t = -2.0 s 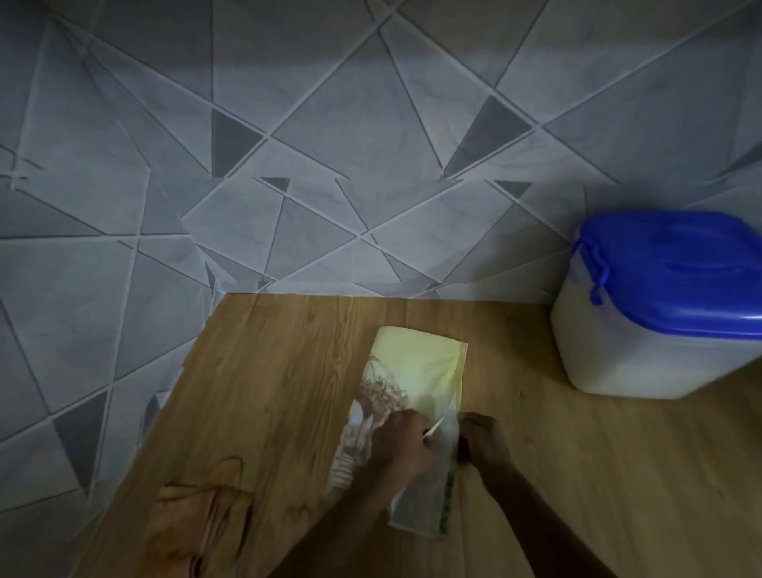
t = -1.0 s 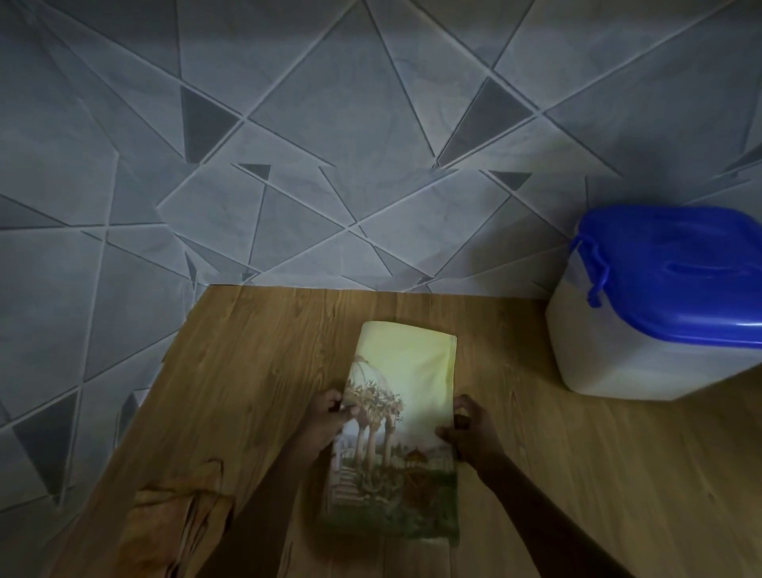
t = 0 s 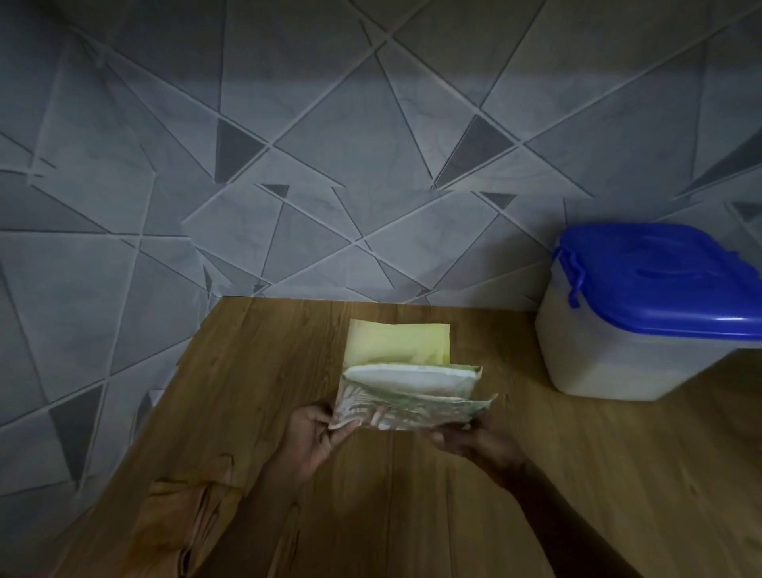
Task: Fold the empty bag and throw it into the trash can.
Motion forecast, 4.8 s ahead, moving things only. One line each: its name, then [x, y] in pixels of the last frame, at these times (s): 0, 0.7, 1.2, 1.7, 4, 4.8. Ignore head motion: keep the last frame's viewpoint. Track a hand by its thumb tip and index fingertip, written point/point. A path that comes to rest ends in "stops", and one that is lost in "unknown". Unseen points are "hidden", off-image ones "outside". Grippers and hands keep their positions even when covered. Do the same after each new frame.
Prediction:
yellow-green printed bag: [405, 379] [435, 454] [418, 570] outside outside outside
left hand: [332, 426]/[350, 407] [406, 475]/[393, 437] outside/[363, 577] outside outside outside
right hand: [435, 433]/[433, 400] [478, 472]/[465, 435] [454, 544]/[437, 519] outside outside outside

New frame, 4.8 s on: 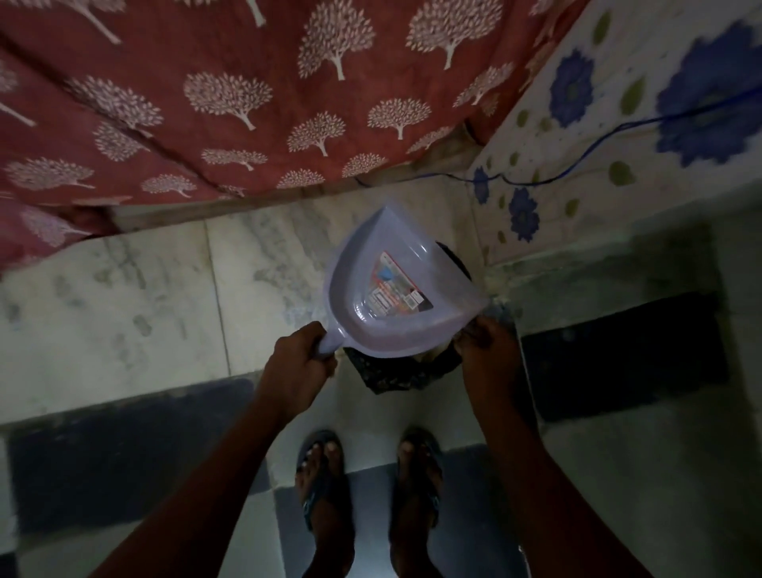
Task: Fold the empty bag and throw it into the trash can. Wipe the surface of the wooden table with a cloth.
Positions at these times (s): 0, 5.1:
yellow-green printed bag: [438, 353] [422, 314]

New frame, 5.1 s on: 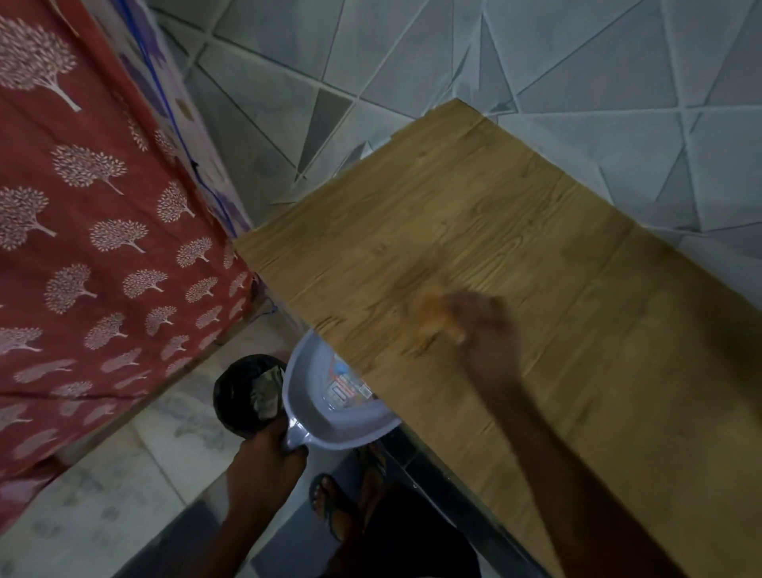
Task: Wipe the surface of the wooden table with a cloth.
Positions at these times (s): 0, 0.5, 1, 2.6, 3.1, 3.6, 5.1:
orange cloth: hidden hidden [584, 279] hidden [662, 389] outside outside
lavender plastic dustpan: [337, 393] [361, 420] [372, 437] [435, 497] [463, 530] outside outside
left hand: [300, 449]/[299, 440] [329, 476]/[327, 473] [345, 499]/[346, 501] [424, 561]/[417, 576] outside outside outside

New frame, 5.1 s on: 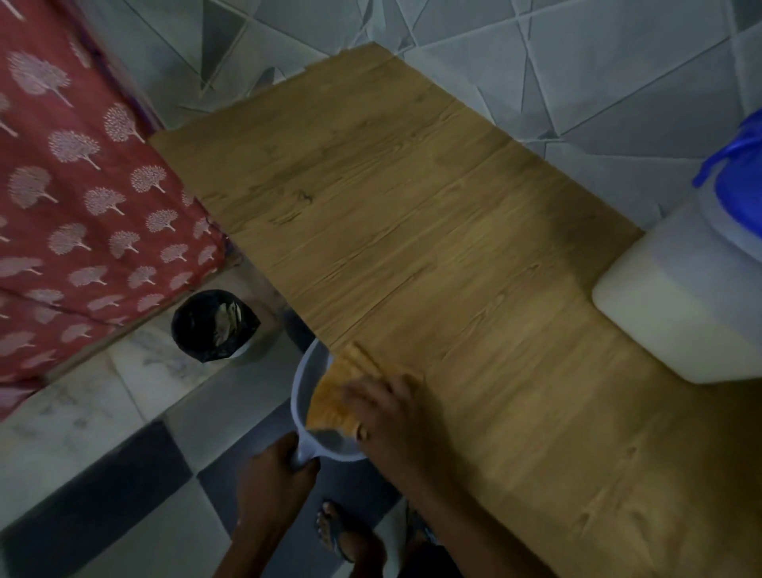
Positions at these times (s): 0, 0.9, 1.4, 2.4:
orange cloth: [348, 384] [496, 378] [436, 471] [705, 453]
lavender plastic dustpan: [321, 408] [381, 462] [394, 496] [457, 545]
left hand: [311, 459]/[297, 469] [346, 530]/[334, 550] [374, 558]/[367, 568] outside
right hand: [366, 417]/[344, 390] [520, 406]/[502, 367] [465, 510]/[429, 477] [688, 455]/[689, 419]

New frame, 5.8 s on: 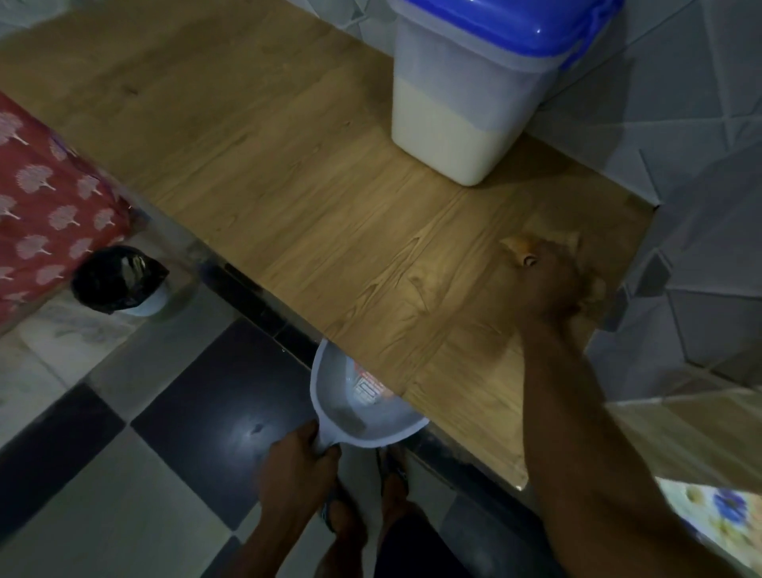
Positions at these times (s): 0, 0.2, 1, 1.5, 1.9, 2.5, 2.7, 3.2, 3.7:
orange cloth: hidden [437, 336] [449, 375] [426, 393] [413, 420] [388, 442] [474, 343] [344, 401] [180, 323]
lavender plastic dustpan: [361, 396] [365, 403] [381, 420] [394, 440] [384, 453] [373, 440] [377, 425] [326, 419] [144, 362]
left hand: [333, 445]/[328, 450] [336, 455]/[331, 462] [353, 488]/[350, 495] [369, 514]/[364, 525] [378, 516]/[376, 523] [360, 513]/[355, 526] [352, 501]/[348, 506] [311, 501]/[308, 512] [124, 442]/[109, 459]

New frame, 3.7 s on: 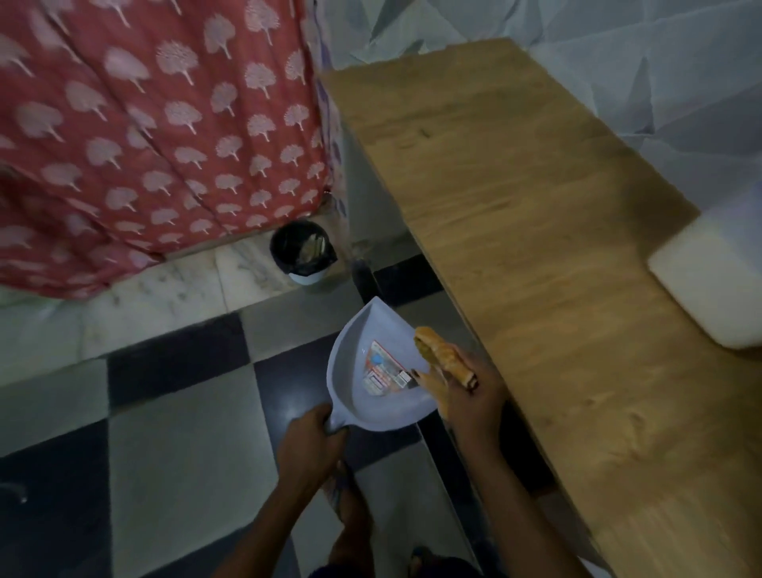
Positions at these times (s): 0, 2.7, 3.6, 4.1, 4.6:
orange cloth: [441, 364] [311, 204] [306, 211] [303, 214] [263, 116]
lavender plastic dustpan: [381, 369] [295, 218] [301, 243] [298, 228] [298, 228]
left hand: [342, 426]/[336, 437] [275, 229]/[274, 231] [271, 260]/[274, 248] [280, 218]/[279, 214] [249, 94]/[261, 119]
right hand: [445, 361]/[441, 352] [308, 204]/[307, 199] unknown

